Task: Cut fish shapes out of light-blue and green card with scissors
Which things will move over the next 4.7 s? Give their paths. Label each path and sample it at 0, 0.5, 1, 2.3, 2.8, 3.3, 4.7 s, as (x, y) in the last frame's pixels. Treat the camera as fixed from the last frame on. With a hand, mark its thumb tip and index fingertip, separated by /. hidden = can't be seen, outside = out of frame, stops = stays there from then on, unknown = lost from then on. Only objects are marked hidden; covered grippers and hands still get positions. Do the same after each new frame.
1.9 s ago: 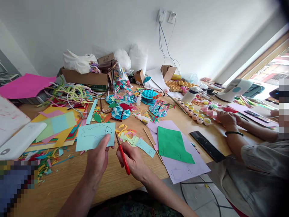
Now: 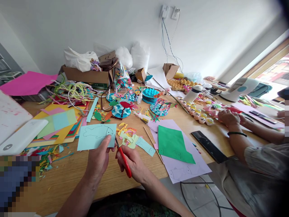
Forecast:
light-blue card with fish outline: (97, 137) (98, 137) (98, 137) (101, 138) (102, 139) (102, 139) hidden

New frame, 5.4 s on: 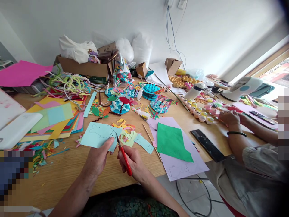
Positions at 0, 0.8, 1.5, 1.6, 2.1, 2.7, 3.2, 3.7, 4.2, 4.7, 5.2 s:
left hand: (116, 138)/(112, 141) (116, 138)/(113, 140) (116, 138)/(114, 141) (116, 138)/(115, 142) (116, 139)/(113, 141) (117, 140)/(114, 142) (117, 140)/(114, 143) (118, 141)/(115, 144) (117, 141)/(115, 141) (118, 142)/(115, 141) (117, 144)/(116, 143)
right hand: (117, 151)/(121, 161) (117, 151)/(122, 161) (118, 151)/(122, 160) (118, 151)/(122, 161) (118, 153)/(123, 162) (119, 151)/(123, 161) (119, 152)/(124, 162) (120, 152)/(124, 162) (120, 152)/(124, 162) (120, 152)/(124, 162) (120, 154)/(126, 164)

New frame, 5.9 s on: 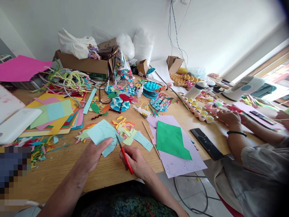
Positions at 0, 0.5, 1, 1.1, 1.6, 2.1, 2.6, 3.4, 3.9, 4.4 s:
light-blue card with fish outline: (103, 136) (104, 136) (104, 136) (104, 136) (107, 137) (108, 138) stops
left hand: (115, 137)/(112, 135) (115, 138)/(114, 133) (113, 135)/(112, 131) (113, 136)/(111, 133) (117, 138)/(112, 140) (118, 138)/(112, 141) (120, 140)/(114, 144) stops
right hand: (119, 152)/(124, 161) (120, 151)/(124, 160) (120, 151)/(125, 161) (120, 151)/(125, 160) (119, 149)/(122, 159) (120, 149)/(121, 158) (120, 148)/(119, 158) (123, 147)/(124, 159) (122, 149)/(124, 160) (121, 151)/(125, 161)

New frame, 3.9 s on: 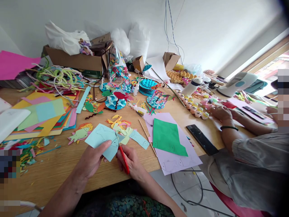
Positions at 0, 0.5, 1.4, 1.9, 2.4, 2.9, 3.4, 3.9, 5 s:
light-blue card with fish outline: (103, 140) (102, 140) (101, 141) (102, 141) (101, 142) (103, 143) (105, 142) (109, 136) (115, 122)
red-handled scissors: (123, 154) (123, 155) (123, 156) (123, 155) (123, 156) (125, 156) (127, 154) (142, 135) (137, 122)
left hand: (114, 140)/(109, 143) (114, 141)/(109, 143) (113, 143)/(109, 138) (114, 143)/(111, 138) (111, 145)/(110, 144) (112, 147)/(112, 142) (113, 144)/(113, 141) (116, 140)/(116, 135) (121, 131)/(120, 133)
right hand: (116, 149)/(119, 160) (116, 151)/(120, 161) (116, 153)/(122, 162) (116, 153)/(123, 162) (117, 154)/(124, 163) (119, 153)/(125, 163) (122, 154)/(128, 162) (134, 136)/(139, 140) (125, 123)/(132, 123)

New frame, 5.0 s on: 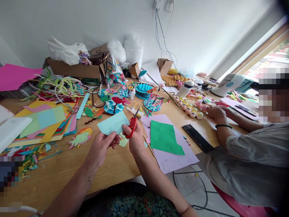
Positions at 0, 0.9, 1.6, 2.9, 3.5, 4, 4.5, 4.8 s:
light-blue card with fish outline: (113, 124) (103, 123) (108, 125) (112, 129) (113, 130) (115, 131) stops
red-handled scissors: (134, 124) (121, 152) (125, 152) (129, 154) (129, 155) (129, 155) (130, 157) (130, 158)
left hand: (119, 133)/(118, 135) (110, 130)/(110, 131) (114, 133)/(114, 134) (116, 138)/(117, 138) (116, 138)/(117, 138) (116, 139)/(117, 138) (116, 141)/(117, 140) (117, 143)/(117, 142)
right hand: (122, 125)/(129, 125) (112, 149)/(117, 160) (116, 150)/(121, 160) (122, 156)/(128, 163) (122, 155)/(130, 163) (122, 157)/(133, 162) (122, 158)/(133, 165) (123, 159)/(132, 165)

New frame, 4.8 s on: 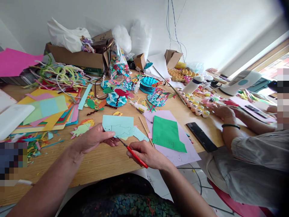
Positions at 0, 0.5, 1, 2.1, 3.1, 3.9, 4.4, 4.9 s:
light-blue card with fish outline: (118, 126) (118, 126) (119, 127) (114, 119) (114, 127) (115, 127) (114, 127) (110, 124)
red-handled scissors: (132, 152) (132, 152) (132, 153) (146, 132) (137, 121) (140, 127) (134, 135) (133, 145)
left hand: (119, 137)/(120, 136) (119, 137)/(119, 137) (119, 137)/(120, 136) (119, 127)/(118, 127) (122, 130)/(122, 127) (125, 128)/(123, 123) (124, 126)/(122, 123) (119, 124)/(117, 122)
right hand: (124, 153)/(134, 160) (125, 153)/(132, 161) (125, 154)/(134, 160) (133, 137)/(137, 135) (128, 127)/(132, 126) (127, 129)/(132, 128) (127, 134)/(131, 135) (125, 143)/(130, 152)

